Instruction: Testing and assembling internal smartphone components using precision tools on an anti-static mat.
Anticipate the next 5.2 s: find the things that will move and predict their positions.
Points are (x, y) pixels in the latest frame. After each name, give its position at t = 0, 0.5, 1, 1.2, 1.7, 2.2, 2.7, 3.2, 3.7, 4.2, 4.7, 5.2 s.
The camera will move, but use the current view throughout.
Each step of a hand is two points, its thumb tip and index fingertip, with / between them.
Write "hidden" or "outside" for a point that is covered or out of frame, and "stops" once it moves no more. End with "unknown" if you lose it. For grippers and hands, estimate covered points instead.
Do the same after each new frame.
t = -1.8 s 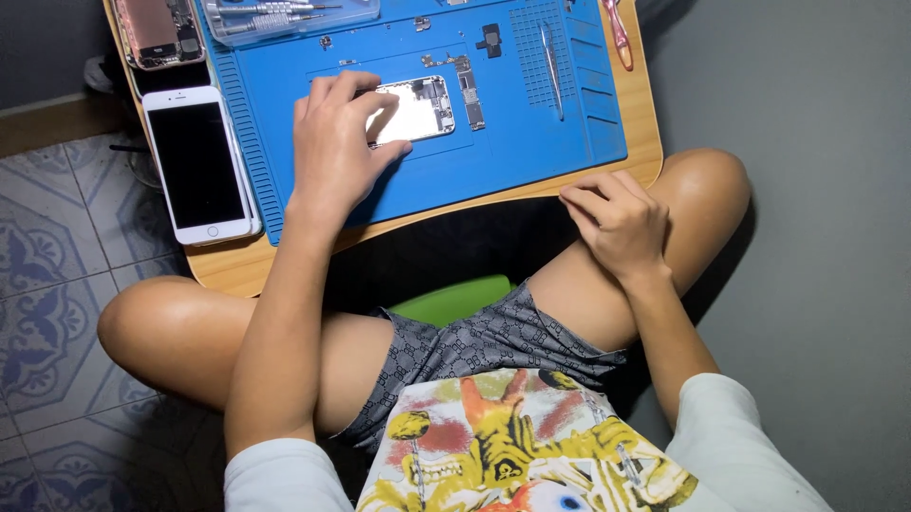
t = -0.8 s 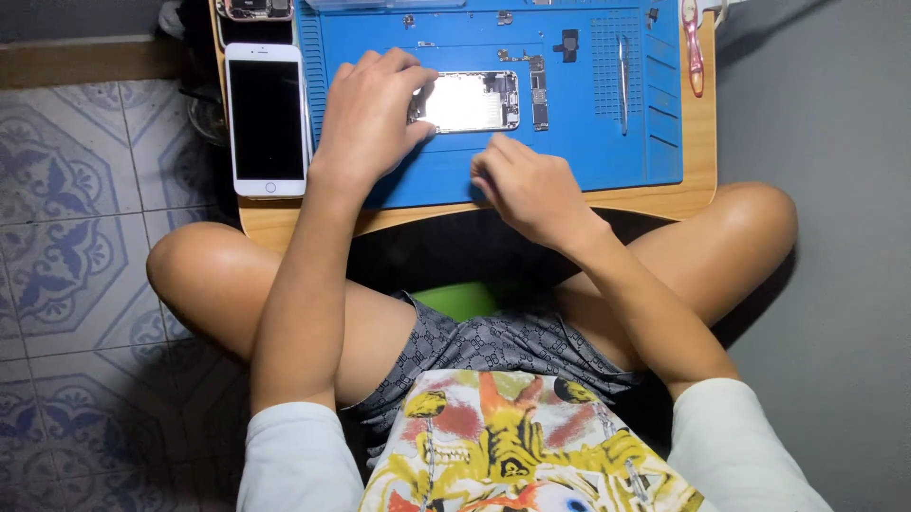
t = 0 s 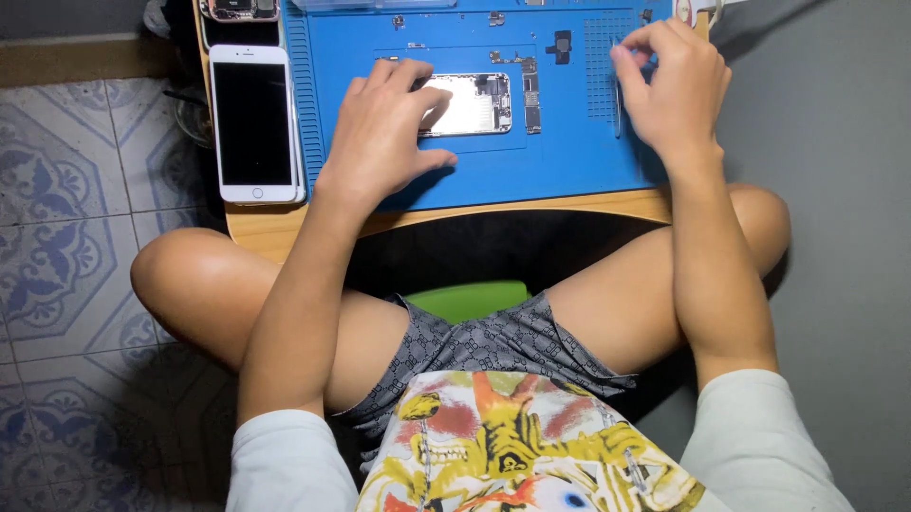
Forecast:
metal tweezers: (616, 94) (600, 112) (579, 134) (533, 143) (497, 162) (496, 162) (476, 156) (514, 146) (634, 45) (618, 51) (619, 58) (620, 65)
left hand: (447, 161)/(427, 125) (451, 177)/(432, 123) (452, 157)/(431, 111) (435, 150)/(429, 104) (410, 134)/(428, 90) (409, 136)/(421, 80) (412, 135)/(425, 81) (417, 138)/(427, 85) (477, 143)/(487, 111) (479, 144)/(482, 126) (478, 147)/(483, 133) (479, 148)/(482, 133)
right hand: (622, 49)/(629, 52) (624, 73)/(625, 56) (584, 128)/(584, 109) (514, 154)/(517, 135) (471, 169)/(470, 163) (470, 171)/(467, 164) (456, 161)/(454, 156) (476, 150)/(476, 141) (642, 52)/(641, 27) (622, 73)/(623, 52) (594, 46)/(595, 29) outside

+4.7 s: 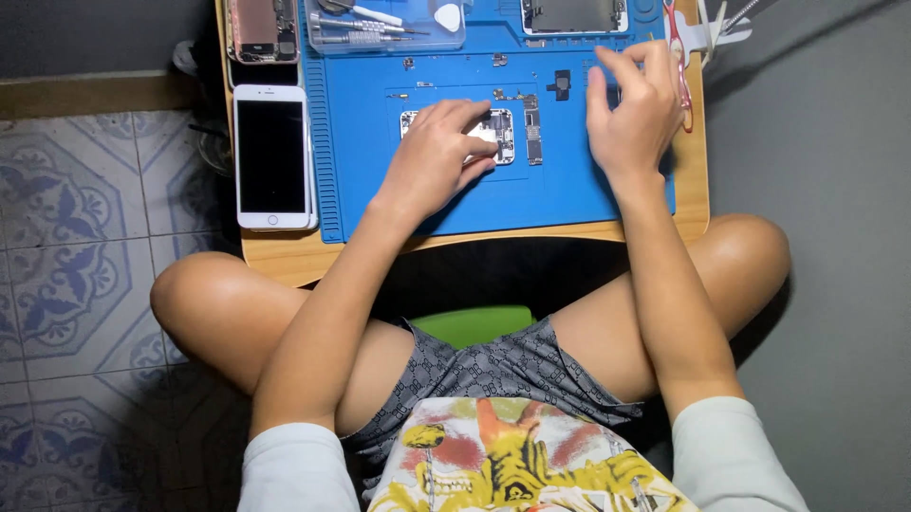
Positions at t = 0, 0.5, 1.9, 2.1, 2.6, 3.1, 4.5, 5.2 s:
small blue-handled screwdriver: hidden outside (515, 155) (509, 151) (522, 144) (526, 147) (516, 142) (519, 134)
left hand: (487, 162)/(492, 149) (488, 164)/(492, 149) (485, 155)/(493, 146) (486, 154)/(494, 141) (489, 153)/(497, 138) (488, 150)/(493, 133) stops
right hand: (599, 68)/(600, 53) outside (522, 160)/(524, 138) (512, 163)/(511, 141) (513, 144)/(526, 117) (512, 145)/(528, 120) (508, 147)/(513, 128) (519, 139)/(517, 123)

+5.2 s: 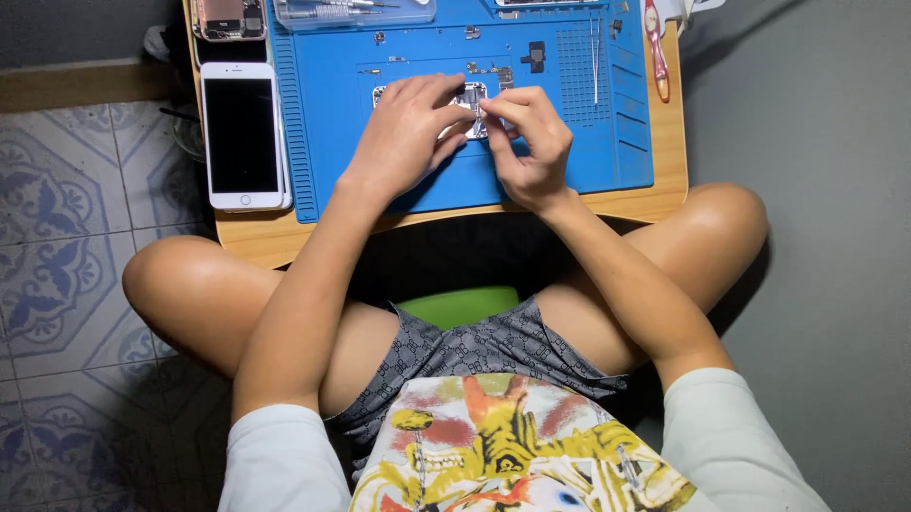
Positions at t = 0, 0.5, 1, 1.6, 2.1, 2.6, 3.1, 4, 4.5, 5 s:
small blue-handled screwdriver: (485, 115) (485, 117) (483, 111) (486, 110) (493, 109) (507, 111) (510, 112) (489, 60) outside outside
left hand: (459, 134)/(467, 115) (458, 134)/(467, 113) (459, 133)/(466, 114) (458, 136)/(467, 112) (457, 136)/(466, 112) (474, 136)/(471, 133) (476, 130)/(472, 134) (454, 90)/(452, 94) (452, 105)/(450, 99) (454, 104)/(453, 94)
right hand: (487, 121)/(482, 103) (480, 123)/(479, 101) (482, 122)/(475, 96) (486, 122)/(482, 91) (487, 116)/(489, 87) (509, 112)/(524, 84) (513, 108)/(528, 80) (512, 77)/(513, 56) outside outside

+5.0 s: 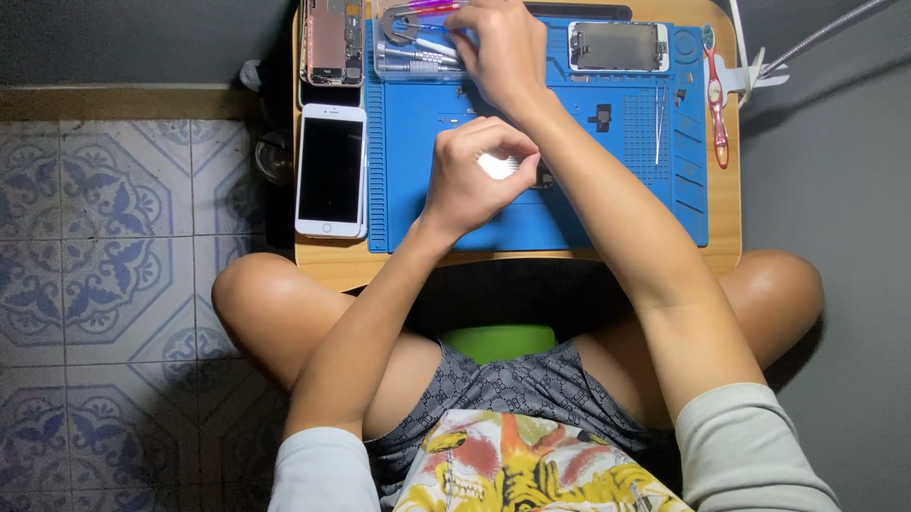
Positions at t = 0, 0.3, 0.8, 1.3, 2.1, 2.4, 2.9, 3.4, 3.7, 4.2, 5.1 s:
metal tweezers: (659, 125) (659, 125) (652, 122) (642, 117) (638, 141) (635, 138) (628, 139) (628, 136) (625, 136) (623, 138) (622, 164)
left hand: (529, 163)/(531, 154) (531, 165)/(535, 157) (541, 172)/(544, 166) (540, 173)/(544, 165) (543, 179)/(545, 172) (546, 180)/(546, 172) (545, 179)/(549, 173) (546, 180)/(551, 173) (545, 180)/(547, 172) (547, 177)/(546, 167) (544, 168)/(539, 172)
right hand: (456, 39)/(452, 26) (551, 41)/(551, 40) (662, 109)/(667, 93) (667, 120)/(661, 91) (597, 145)/(577, 165) (595, 141)/(579, 158) (586, 144)/(569, 158) (588, 140)/(570, 158) (584, 142)/(570, 158) (580, 155)/(572, 154) (574, 165)/(567, 166)

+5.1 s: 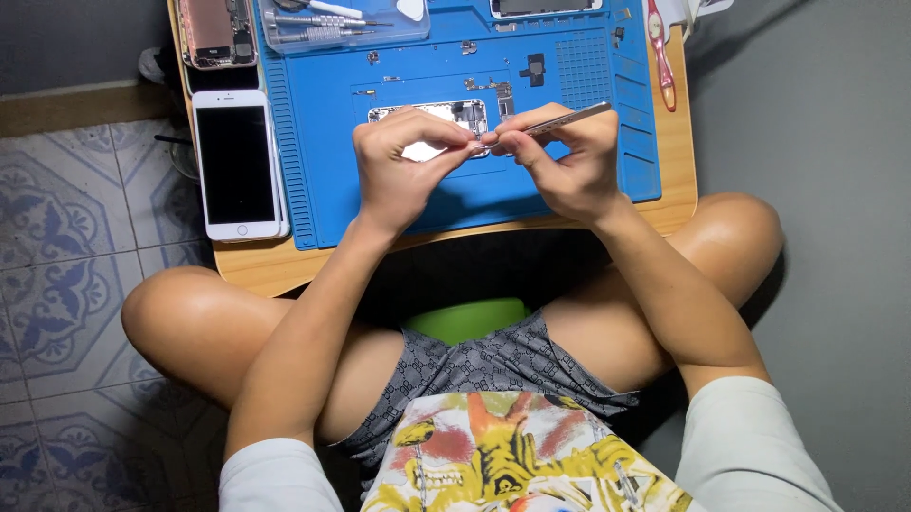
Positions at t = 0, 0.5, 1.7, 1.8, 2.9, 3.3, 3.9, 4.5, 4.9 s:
metal tweezers: (548, 124) (542, 134) (422, 177) (421, 176) (454, 170) (451, 169) (445, 174) (500, 128) (505, 138)
left hand: (475, 138)/(468, 142) (454, 147)/(457, 134) (365, 127)/(372, 100) (366, 128)/(373, 99) (380, 137)/(379, 101) (378, 139)/(377, 101) (380, 142)/(379, 103) (395, 138)/(387, 106) (411, 151)/(398, 121)
right hand: (501, 131)/(495, 133) (494, 131)/(489, 131) (402, 186)/(395, 177) (401, 185)/(394, 176) (433, 176)/(431, 170) (429, 177)/(427, 171) (422, 178)/(422, 173) (466, 133)/(465, 129) (493, 137)/(480, 127)

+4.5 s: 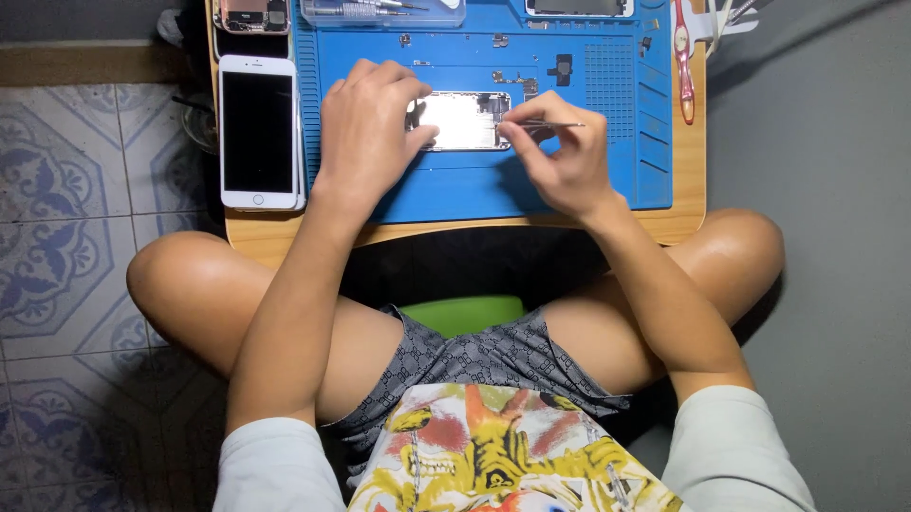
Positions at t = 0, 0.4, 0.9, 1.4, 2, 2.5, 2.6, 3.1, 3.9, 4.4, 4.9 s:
metal tweezers: (538, 125) (539, 136) (531, 139) (539, 137) (476, 146) (470, 146) (470, 147) (473, 145) (629, 37) (632, 47) (623, 49)
small dark phone bracket: hidden hidden hidden (487, 124) (422, 156) (416, 159) (416, 158) (413, 158) hidden hidden hidden
left hand: (424, 126)/(422, 92) (439, 140)/(431, 109) (438, 137)/(433, 105) (436, 135)/(432, 102) (392, 112)/(395, 73) (393, 115)/(399, 75) (392, 117)/(400, 74) (403, 110)/(395, 75) (489, 150)/(485, 139) (489, 147)/(484, 134) (488, 147)/(484, 131)
right hand: (503, 127)/(503, 123) (526, 133)/(516, 123) (521, 137)/(511, 130) (513, 132)/(509, 127) (456, 155)/(450, 145) (450, 156)/(444, 146) (449, 158)/(444, 146) (449, 156)/(444, 143) (630, 58)/(638, 31) (632, 56)/(640, 42) (628, 61)/(633, 47)

